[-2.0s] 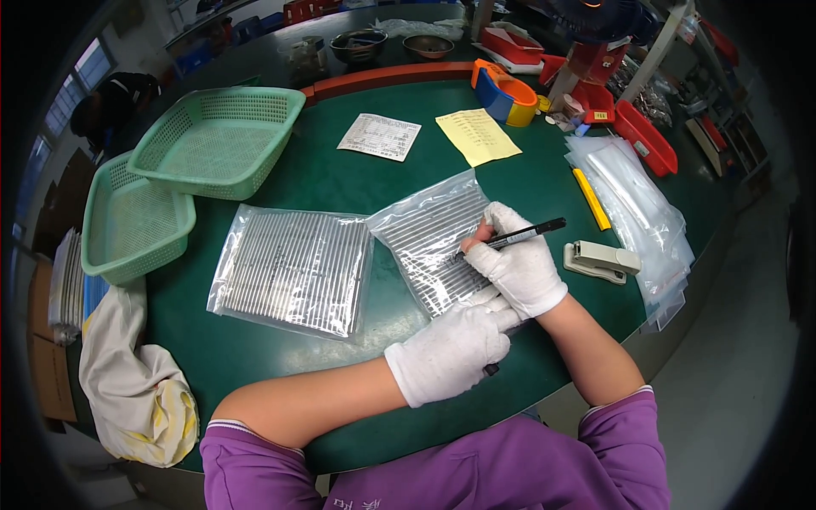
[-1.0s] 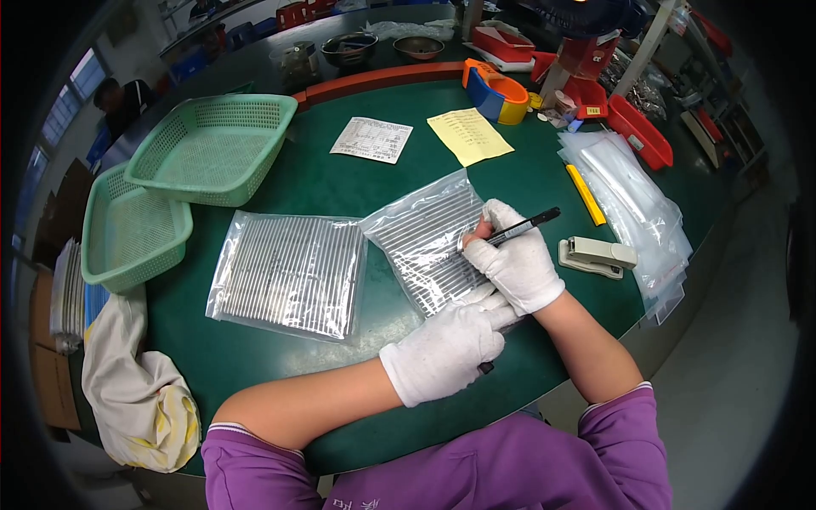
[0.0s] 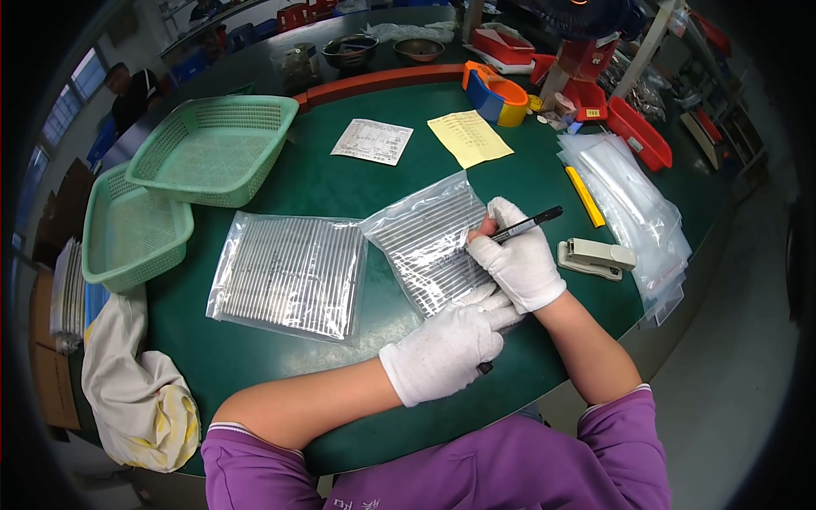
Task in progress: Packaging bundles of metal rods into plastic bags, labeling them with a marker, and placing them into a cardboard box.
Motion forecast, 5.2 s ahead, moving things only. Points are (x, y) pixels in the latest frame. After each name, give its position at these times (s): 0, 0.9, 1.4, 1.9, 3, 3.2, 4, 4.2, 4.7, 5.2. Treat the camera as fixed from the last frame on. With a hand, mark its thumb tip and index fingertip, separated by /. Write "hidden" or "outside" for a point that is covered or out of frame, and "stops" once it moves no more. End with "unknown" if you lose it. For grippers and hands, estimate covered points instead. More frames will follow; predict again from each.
black marker pen: (515, 229) (538, 221) (523, 223) (522, 225) (527, 220) (527, 220) (540, 215) (552, 221) (548, 218) (529, 237)
right hand: (469, 238)/(486, 237) (489, 223)/(507, 226) (480, 232)/(495, 229) (478, 233)/(492, 230) (486, 226)/(502, 226) (487, 225)/(503, 225) (492, 219)/(509, 222) (504, 216)/(520, 219) (525, 199)/(530, 212) (479, 239)/(500, 244)

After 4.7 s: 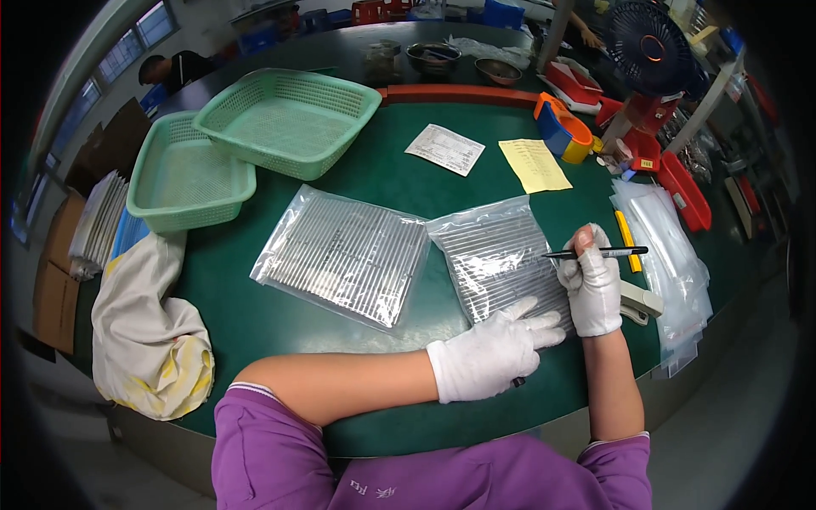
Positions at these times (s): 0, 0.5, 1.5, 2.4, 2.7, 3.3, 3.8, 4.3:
black marker pen: (594, 252) (571, 267) (561, 265) (564, 263) (566, 259) (599, 274) (593, 277) (568, 279)
black marker cap: (518, 381) (512, 383) (508, 381) (507, 382) (506, 380) (514, 310) (522, 314) (511, 302)
left hand: (509, 377)/(510, 372) (510, 377)/(507, 372) (505, 379)/(505, 371) (505, 379)/(505, 372) (505, 379)/(505, 370) (521, 328)/(515, 310) (531, 329)/(522, 318) (520, 316)/(516, 301)
right hand: (578, 232)/(579, 245) (529, 261)/(546, 269) (523, 262)/(541, 268) (529, 256)/(548, 264) (533, 253)/(551, 263) (633, 264)/(580, 276) (616, 256)/(575, 281) (584, 282)/(547, 254)

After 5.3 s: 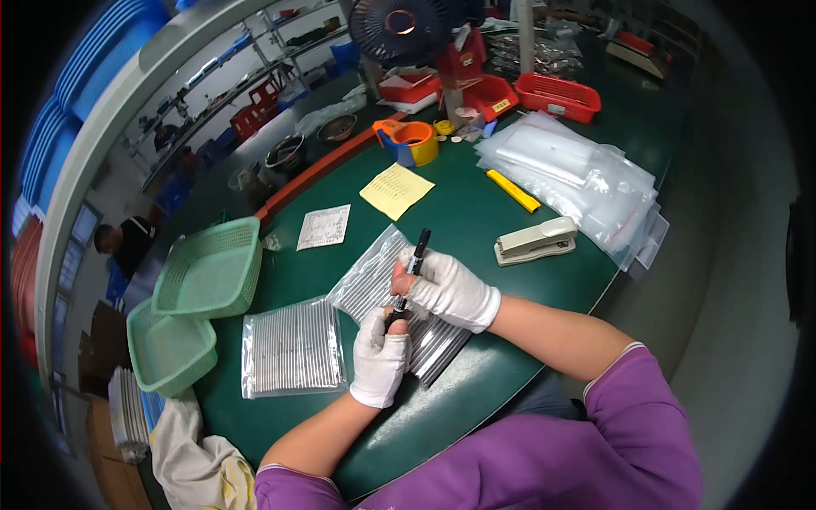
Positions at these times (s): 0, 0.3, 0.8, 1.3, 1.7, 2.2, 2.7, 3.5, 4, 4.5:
black marker pen: (411, 274) (437, 198) (436, 160) stops
beige stapler: (537, 241) (537, 241) (528, 245) (365, 181) (273, 194) (270, 200) (271, 192) stops
left hand: (405, 320)/(399, 310) (427, 341)/(422, 331) (458, 358)/(454, 353) (476, 359)/(468, 354) (484, 354)/(483, 328) (480, 352)/(477, 319) (477, 354)/(475, 324) (472, 375)/(472, 366) (456, 364)/(464, 354) (465, 366)/(463, 354)
right hand: (397, 275)/(397, 279) (440, 213)/(443, 175) (526, 239)/(517, 216) (390, 186)/(383, 164) (289, 184)/(282, 182) (282, 180)/(277, 175) (292, 211)/(289, 206) (569, 121)/(563, 103) (647, 263)/(644, 259) (625, 213)/(622, 202)

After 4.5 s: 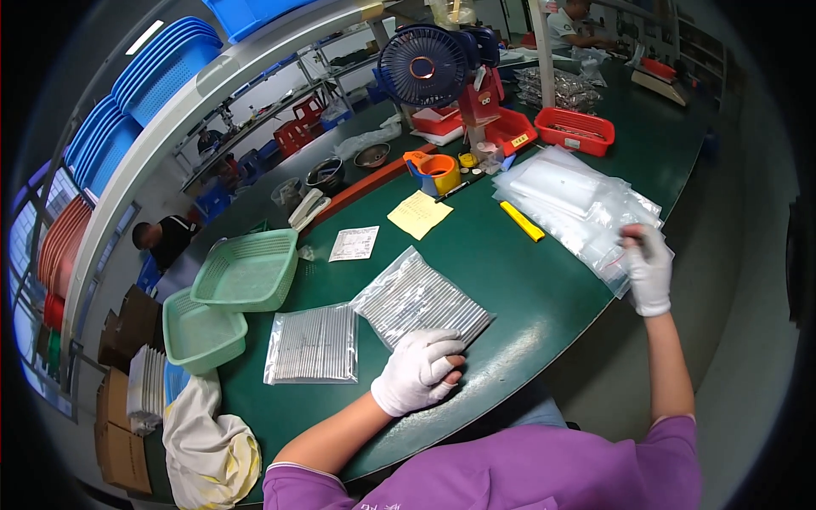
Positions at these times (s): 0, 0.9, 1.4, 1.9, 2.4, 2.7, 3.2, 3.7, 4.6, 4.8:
black marker pen: (453, 191) (462, 169) (442, 335) (463, 325) (656, 248) (691, 259) (659, 270) hidden hidden hidden
left hand: (463, 371)/(461, 360) (456, 358)/(450, 349) (441, 347)/(440, 326) (440, 350)/(435, 338) (432, 359)/(425, 362) (422, 351)/(417, 355) (415, 348)/(411, 352) stops
right hand: (628, 242)/(626, 231) (477, 176)/(478, 175) (457, 338)/(442, 312) (431, 347)/(429, 332) (637, 253)/(622, 252) (682, 266)/(681, 274) (658, 276)/(664, 277) (642, 281)/(649, 273) (644, 281)/(647, 278) (651, 268)/(651, 267)

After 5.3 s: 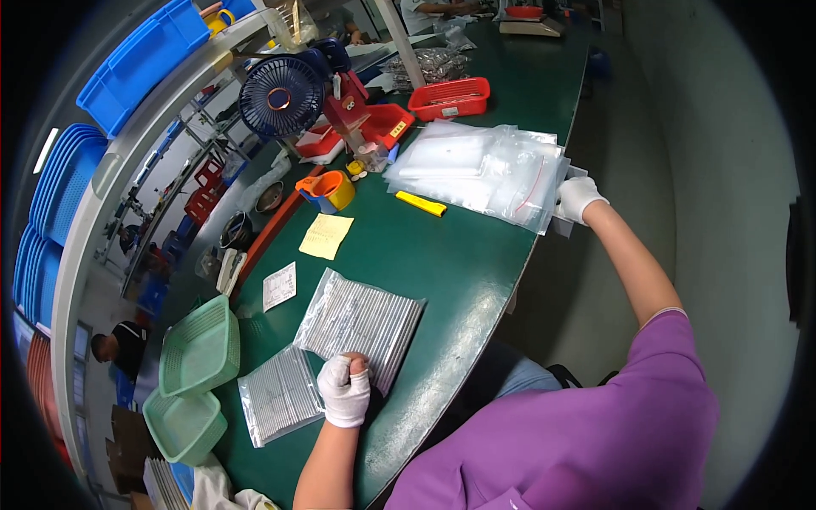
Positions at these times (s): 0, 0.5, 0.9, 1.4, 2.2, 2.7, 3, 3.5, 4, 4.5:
left hand: (362, 356)/(362, 363) (358, 361)/(359, 362) (386, 370)/(382, 372) (414, 367)/(409, 359) (405, 372)/(402, 365) (453, 418)/(461, 376) (431, 392)/(451, 348) (455, 389)/(455, 367) (472, 376)/(471, 357) (468, 361)/(476, 322)
right hand: (559, 209)/(561, 202) (577, 192)/(560, 193) (576, 199)/(585, 194) (429, 311)/(407, 295) (425, 342)/(408, 317) (487, 379)/(480, 376) (545, 273)/(543, 266) (507, 242)/(510, 228) (505, 248)/(508, 239) (651, 209)/(659, 219)

